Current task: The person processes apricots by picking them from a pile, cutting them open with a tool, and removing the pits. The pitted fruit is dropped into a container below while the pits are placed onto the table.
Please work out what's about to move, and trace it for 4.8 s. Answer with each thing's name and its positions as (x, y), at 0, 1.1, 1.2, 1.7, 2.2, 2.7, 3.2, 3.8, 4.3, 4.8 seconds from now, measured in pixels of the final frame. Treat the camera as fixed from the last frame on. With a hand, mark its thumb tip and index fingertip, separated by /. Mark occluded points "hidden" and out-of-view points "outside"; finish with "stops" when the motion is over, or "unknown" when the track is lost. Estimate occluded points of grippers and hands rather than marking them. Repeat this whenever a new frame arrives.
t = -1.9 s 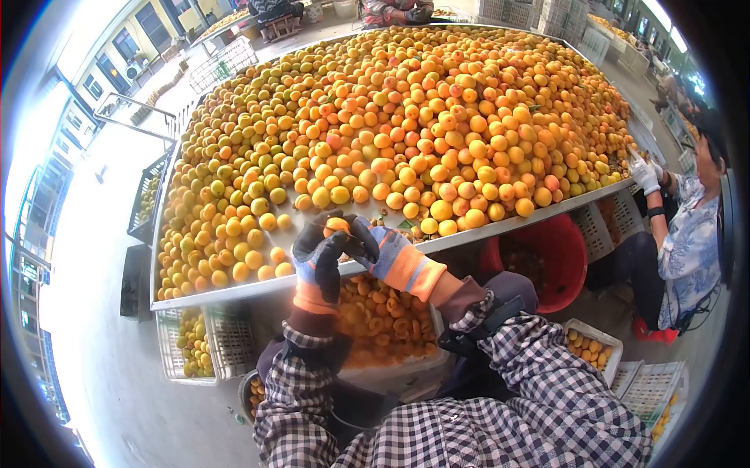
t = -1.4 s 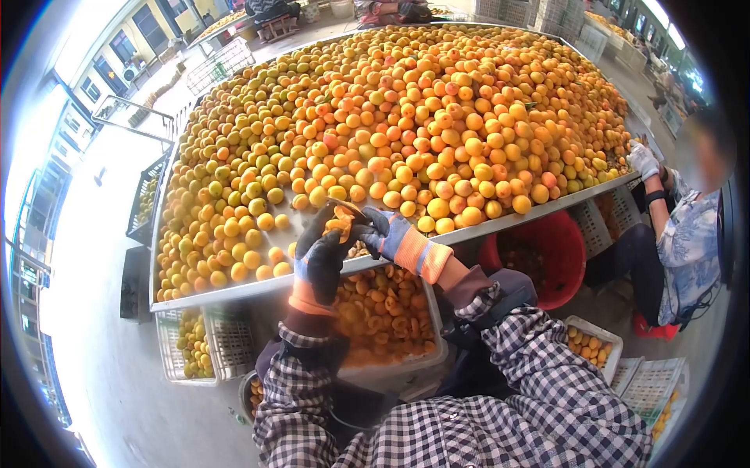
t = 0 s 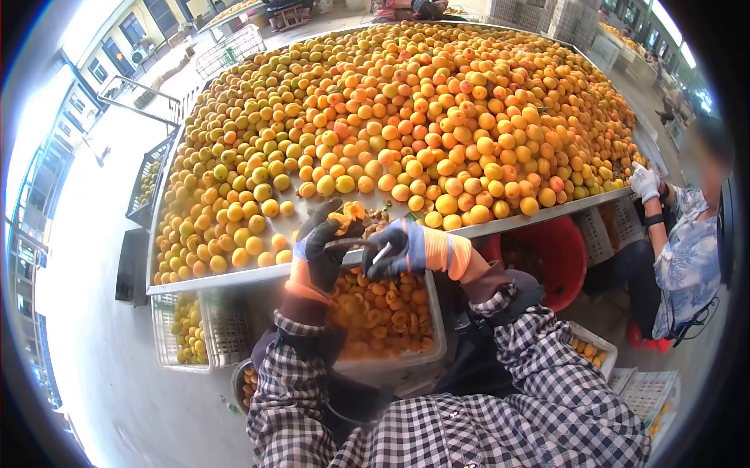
curved knife with red handle: (368, 245) (401, 168) (411, 159) (423, 171) (422, 176) (428, 161) (423, 168) (384, 158) (381, 175) (371, 174)
orange apricot: (348, 216) (361, 226) (361, 223) (366, 219) (369, 214) (369, 206) (366, 211) (360, 212) (361, 236) hidden
left hand: (334, 227)/(341, 206) (378, 238)/(375, 216) (378, 232)/(375, 213) (375, 227)/(368, 204) (374, 224)/(370, 199) (367, 205)/(361, 187) (371, 216)/(369, 201) (349, 202)/(351, 196) (349, 230)/(359, 214) (339, 223)/(343, 215)
right hand: (377, 278)/(366, 268) (365, 173)/(364, 165) (379, 160)/(375, 158) (414, 150)/(404, 162) (409, 157)/(402, 168) (414, 145)/(405, 158) (409, 148)/(403, 157) (372, 160)/(373, 156) (373, 184)/(377, 176) (366, 183)/(367, 170)

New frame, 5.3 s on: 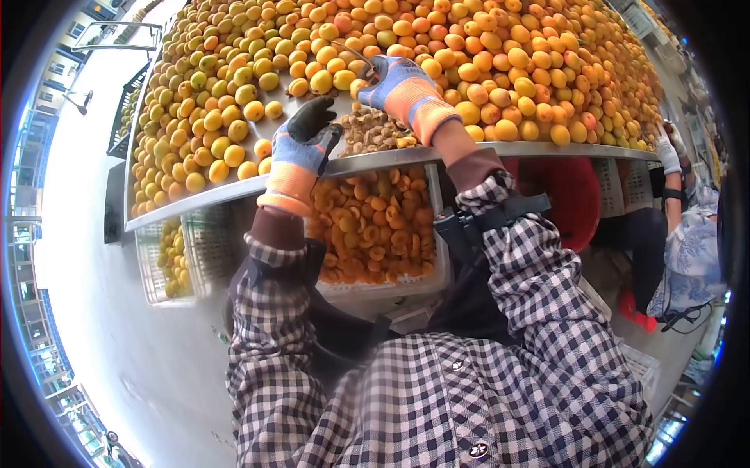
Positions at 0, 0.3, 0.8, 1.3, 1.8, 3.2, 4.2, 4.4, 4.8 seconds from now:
curved knife with red handle: (368, 64) (377, 77) (375, 108) (365, 119) (366, 118) (391, 102) (477, 51) (485, 47) (463, 60)
yellow-orange apricot: (360, 88) (354, 111) (345, 106) (343, 112) (350, 107) (363, 107) (392, 131) (389, 127) hidden
left hand: (338, 130)/(330, 101) (365, 125)/(359, 95) (352, 117)/(346, 96) (352, 122)/(341, 102) (359, 121)/(348, 103) (361, 137)/(352, 123) (401, 138)/(400, 128) (395, 131)/(394, 113) (374, 113)/(372, 109)
right hand: (355, 89)/(370, 75) (352, 116)/(367, 104) (382, 130)/(380, 120) (370, 149)/(372, 125) (365, 147)/(369, 124) (378, 130)/(370, 90) (441, 38)/(429, 32) (470, 32)/(449, 34) (454, 37)/(439, 41)

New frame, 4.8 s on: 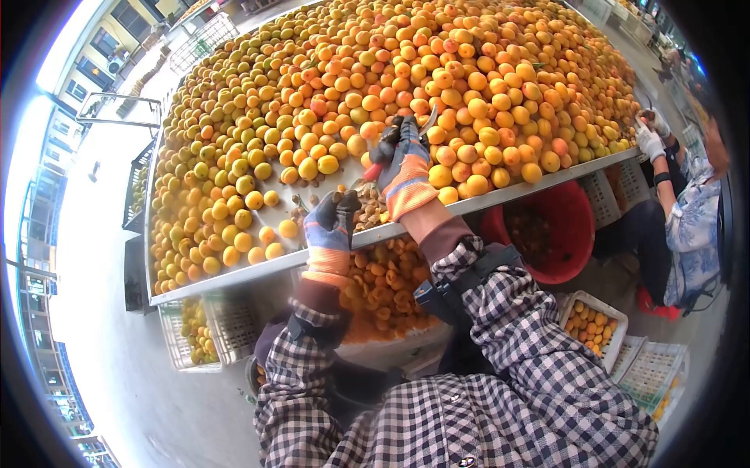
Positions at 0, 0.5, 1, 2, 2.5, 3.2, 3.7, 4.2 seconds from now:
curved knife with red handle: (420, 133) (341, 147) (337, 161) (329, 196) (329, 206) (336, 212) (334, 205) (321, 217)
greenish-yellow apricot: (328, 165) (328, 165) (313, 167) (303, 204) (306, 212) (315, 216) (311, 210) (304, 216)
left hand: (350, 200)/(349, 196) (363, 250)/(364, 241) (303, 211)/(297, 194) (308, 213)/(302, 184) (317, 223)/(308, 192) (325, 226)/(319, 199) (322, 219)/(316, 193) (322, 217)/(314, 197)
right hand: (408, 113)/(395, 121) (330, 157)/(334, 145) (318, 177)/(319, 153) (343, 214)/(337, 198) (341, 224)/(339, 211) (346, 234)/(338, 221) (343, 230)/(341, 215) (336, 236)/(335, 225)

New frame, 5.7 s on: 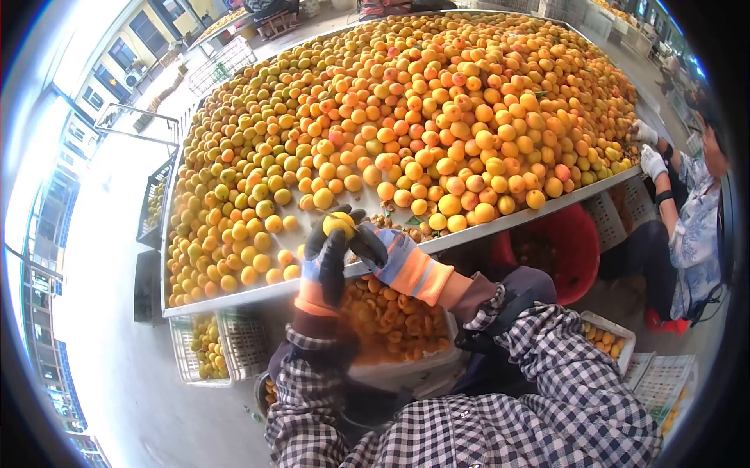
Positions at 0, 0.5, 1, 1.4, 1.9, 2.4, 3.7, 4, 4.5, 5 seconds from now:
curved knife with red handle: (355, 232) (355, 231) (359, 227) (362, 223) (366, 218) (367, 263) (422, 158) (425, 168) (433, 152) (416, 169)
greenish-yellow apricot: (339, 225) (341, 224) (330, 224) (357, 220) (350, 224) (332, 229) (377, 239) (383, 241) (375, 239) (381, 242)
left hand: (338, 231)/(353, 212) (337, 227)/(353, 217) (312, 219)/(355, 224) (364, 228)/(361, 206) (345, 241)/(344, 216) (338, 239)/(341, 225) (390, 244)/(380, 227) stops
right hand: (358, 252)/(356, 241) (356, 253)/(356, 235) (354, 258)/(356, 243) (374, 242)/(372, 219) (359, 240)/(352, 218) (378, 281)/(351, 259) (408, 150)/(390, 158) (412, 155)/(397, 166) (421, 142)/(405, 153) (400, 156)/(390, 167)

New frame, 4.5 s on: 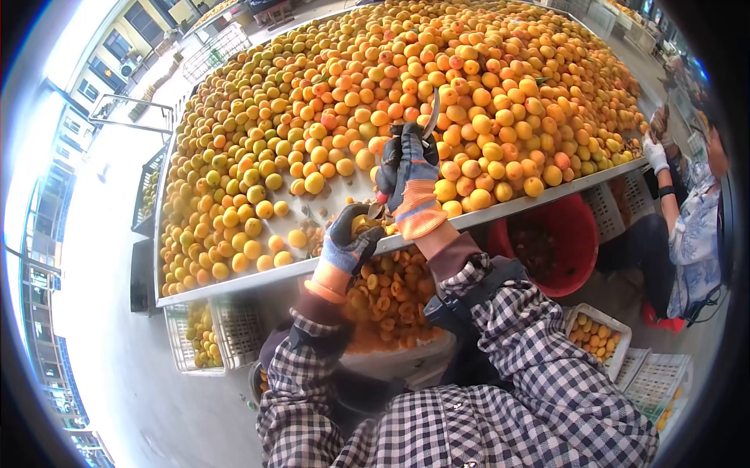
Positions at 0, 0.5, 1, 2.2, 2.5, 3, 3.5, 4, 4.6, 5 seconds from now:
curved knife with red handle: (425, 135) (408, 153) (407, 175) (374, 169) (377, 168) (372, 162) (373, 165) (375, 170) (366, 178) (342, 211)
greenish-yellow apricot: (366, 225) (371, 228) (381, 232) (365, 301) hidden hidden hidden hidden hidden hidden
greenish apricot: (252, 177) (252, 177) (252, 177) (252, 177) (252, 177) (253, 181) (255, 186) (258, 201) (266, 213) (325, 213)
left hand: (382, 231)/(370, 211) (381, 232)/(374, 213) (372, 240)/(372, 216) (343, 264)/(349, 247) (306, 228)/(306, 218) (260, 192)/(248, 183) (259, 194)/(248, 175) (264, 200)/(266, 190) (281, 212)/(274, 200) (342, 225)/(328, 196)
right hand: (413, 125)/(396, 136) (392, 140)/(381, 151) (393, 160)/(388, 173) (355, 178)/(355, 179) (359, 180)/(357, 176) (353, 175)/(353, 172) (353, 178)/(355, 174) (355, 184)/(357, 182) (348, 194)/(348, 189) (343, 222)/(343, 206)

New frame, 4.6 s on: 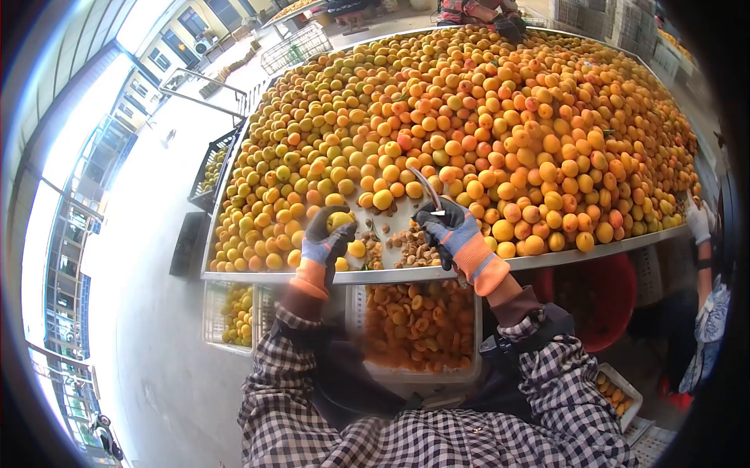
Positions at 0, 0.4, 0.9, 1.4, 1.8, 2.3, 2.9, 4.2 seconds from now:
curved knife with red handle: (437, 207) (409, 234) (403, 238) (408, 230) (406, 230) (410, 227) (403, 238) (412, 229)
greenish apricot: (340, 222) (397, 235) (390, 242) (383, 239) (382, 243) (385, 245) (381, 255) hidden
yellow apricot: (335, 201) (335, 201) (335, 201) (335, 201) (335, 201) (335, 201) (335, 201) (342, 217)
left hand: (351, 223)/(346, 210) (406, 246)/(399, 217) (405, 252)/(397, 223) (399, 252)/(387, 224) (405, 257)/(391, 225) (405, 259)/(391, 226) (402, 269)/(392, 234) (343, 221)/(335, 209)
right hand: (419, 220)/(419, 214) (408, 244)/(411, 229) (400, 250)/(405, 236) (397, 246)/(405, 234) (395, 242)/(399, 231) (399, 241)/(407, 232) (403, 253)/(408, 243) (401, 245)/(407, 236)

